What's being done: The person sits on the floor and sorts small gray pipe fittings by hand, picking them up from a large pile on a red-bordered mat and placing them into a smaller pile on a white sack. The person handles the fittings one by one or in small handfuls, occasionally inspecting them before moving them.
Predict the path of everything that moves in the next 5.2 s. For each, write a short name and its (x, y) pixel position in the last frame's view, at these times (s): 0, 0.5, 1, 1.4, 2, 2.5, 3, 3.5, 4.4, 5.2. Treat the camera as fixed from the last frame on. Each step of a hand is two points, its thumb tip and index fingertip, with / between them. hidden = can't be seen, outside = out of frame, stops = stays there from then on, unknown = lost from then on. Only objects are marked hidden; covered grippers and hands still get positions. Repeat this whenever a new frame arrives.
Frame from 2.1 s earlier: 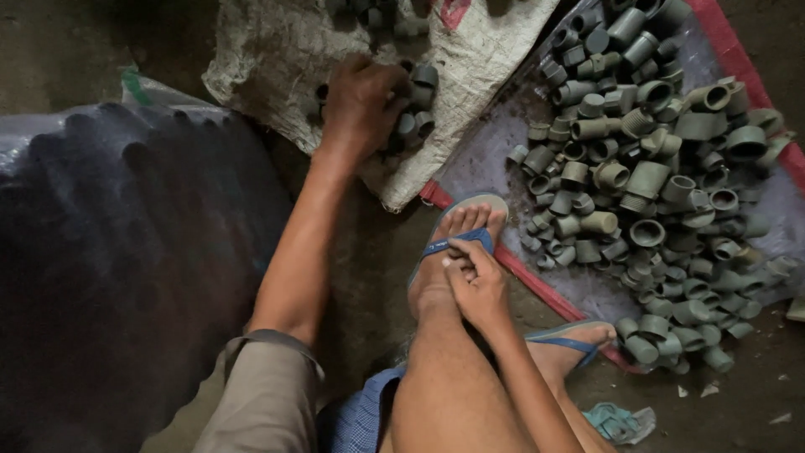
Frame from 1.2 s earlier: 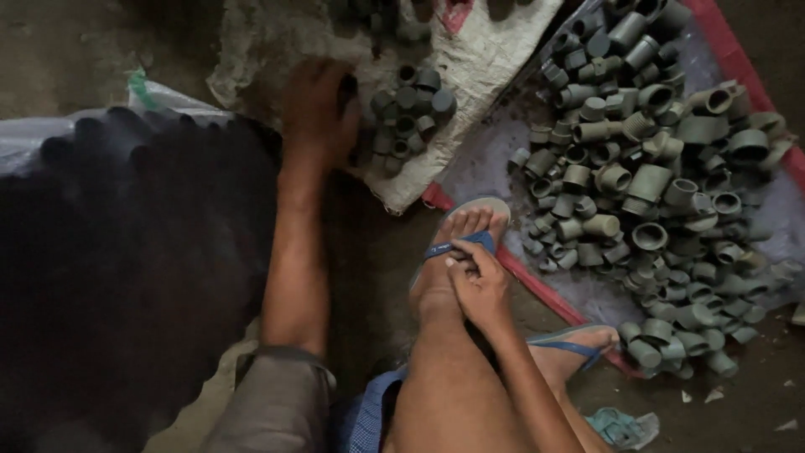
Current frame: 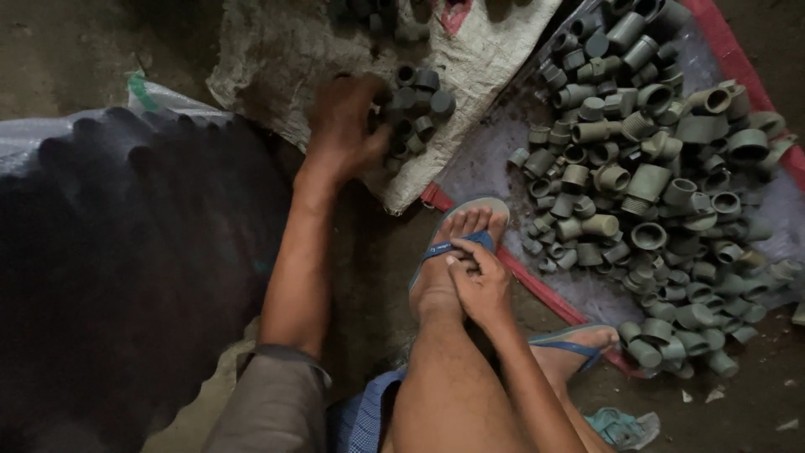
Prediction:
beige threaded pipe adapter: (613, 177) (613, 177) (613, 177) (613, 177) (613, 177) (610, 174) (529, 202) hidden hidden hidden
wide gray-green pipe coupling: (648, 182) (648, 182) (648, 182) (648, 182) (648, 182) (648, 182) (648, 182) (648, 182) (568, 219) outside
dark gray hex plug: hidden (393, 93) (351, 112) (359, 126) (356, 121) stops
left hand: (390, 119)/(391, 101) (413, 96)/(414, 72) (354, 119)/(358, 96) (373, 138)/(368, 111) (408, 106)/(405, 95) (492, 208)/(499, 195) (511, 167)/(523, 159) outside (577, 223)/(580, 187) (541, 216)/(548, 205)
right hand: (452, 261)/(452, 242) (454, 261)/(453, 243) (454, 260)/(453, 240) (453, 260)/(452, 242) (466, 254)/(469, 237) (625, 179)/(629, 172) (530, 216)/(542, 204) (522, 253)/(519, 257) (556, 237)/(581, 218) (793, 278)/outside

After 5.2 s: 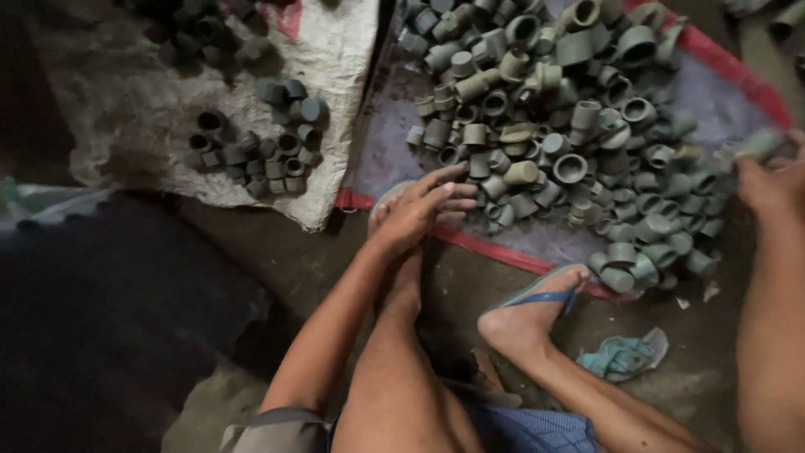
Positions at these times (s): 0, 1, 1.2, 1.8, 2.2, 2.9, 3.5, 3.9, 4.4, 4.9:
wide gray-green pipe coupling: (761, 146) (705, 147) stops
short tan pipe fitting: hidden (606, 203) (513, 220) (450, 196) (390, 129) hidden hidden hidden hidden hidden
gray hex pipe adapter: hidden (550, 74) (550, 74) (550, 74) (550, 74) (550, 74) (534, 73) (544, 91) (433, 142) hidden
left hand: (451, 186)/(464, 170) (484, 198)/(490, 179) (504, 237)/(513, 195) (437, 193)/(445, 190) (399, 127)/(395, 133) (344, 58)/(325, 32) (423, 130)/(415, 102) (442, 114)/(437, 80) (421, 116)/(434, 118) (223, 8)/outside
right hand: (743, 158)/(787, 133) (621, 201)/(595, 194) (531, 205)/(500, 218) (466, 220)/(473, 198) (442, 232)/(451, 208) (511, 194)/(510, 175) (525, 82)/(532, 50) (540, 113)/(558, 96) (453, 167)/(480, 121) (449, 227)/(451, 203)

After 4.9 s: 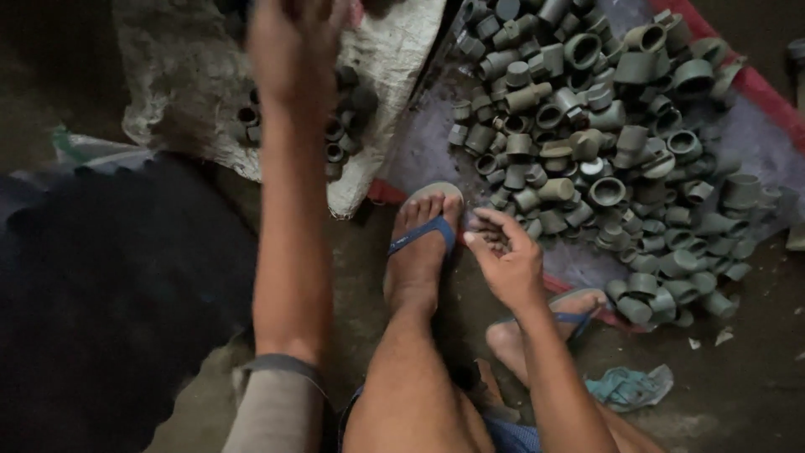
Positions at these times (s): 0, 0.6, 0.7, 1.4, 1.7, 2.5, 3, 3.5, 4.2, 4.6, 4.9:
olive threaded pipe fitting: (585, 143) (585, 143) (580, 144) (495, 189) (478, 188) hidden hidden hidden hidden hidden hidden
short gray-green pipe fitting: hidden hidden hidden (523, 191) (518, 188) (295, 33) hidden hidden hidden hidden hidden
long gray pipe reducer: hidden hidden hidden hidden hidden hidden hidden hidden (617, 161) (503, 209) (495, 209)
left hand: outside (462, 171)/(471, 159) (460, 167)/(469, 156) (507, 184)/(510, 160) (472, 163)/(495, 160) (281, 21)/(304, 2) unknown
right hand: (471, 235)/(477, 212) (606, 175)/(634, 152) (560, 166)/(597, 125) (496, 211)/(525, 173) (539, 195)/(538, 178) (473, 235)/(473, 218) (478, 236)/(483, 219) (655, 186)/(672, 170) (598, 172)/(631, 148) (497, 221)/(522, 197) (501, 217)/(517, 196)

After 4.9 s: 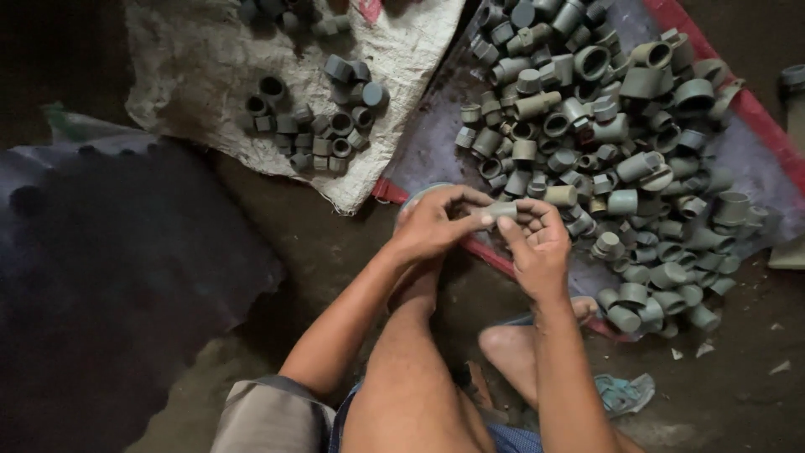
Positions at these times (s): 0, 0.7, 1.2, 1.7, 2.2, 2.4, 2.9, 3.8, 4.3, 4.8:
long gray pipe reducer: (501, 213) (384, 121) (406, 141) (453, 188) (708, 254) hidden hidden hidden hidden hidden
left hand: (490, 209)/(489, 193) (369, 131)/(391, 144) (386, 153)/(398, 140) (451, 203)/(447, 174) (511, 255)/(514, 240) (511, 250)/(514, 239) (508, 240)/(512, 224) (496, 231)/(502, 223) (493, 230)/(498, 221) (498, 227)/(505, 219)
right hand: (506, 220)/(522, 201) (419, 237)/(423, 236) (417, 236)/(423, 239) (462, 228)/(465, 209) (726, 251)/(701, 256) (785, 258)/(736, 257) (740, 286)/(742, 282) (562, 268)/(569, 257) (718, 276)/(722, 270) (617, 257)/(625, 256)

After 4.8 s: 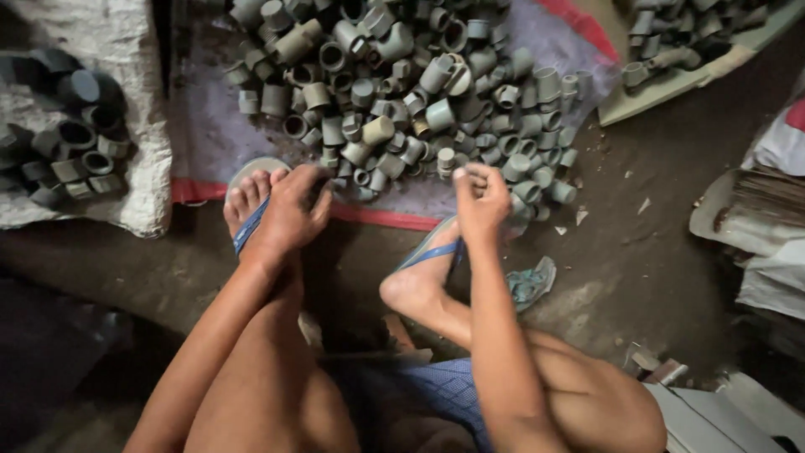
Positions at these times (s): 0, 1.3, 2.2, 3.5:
pale gray threaded plug: (445, 157) (341, 193) (300, 189) outside
pale gray hex cap: (445, 170) (355, 189) (313, 191) (260, 207)
left hand: (332, 186)/(334, 176) (339, 204)/(331, 187) (284, 162)/(301, 190) outside
right hand: (461, 172)/(467, 168) (362, 193)/(358, 178) (302, 214)/(310, 167) (262, 217)/(259, 194)

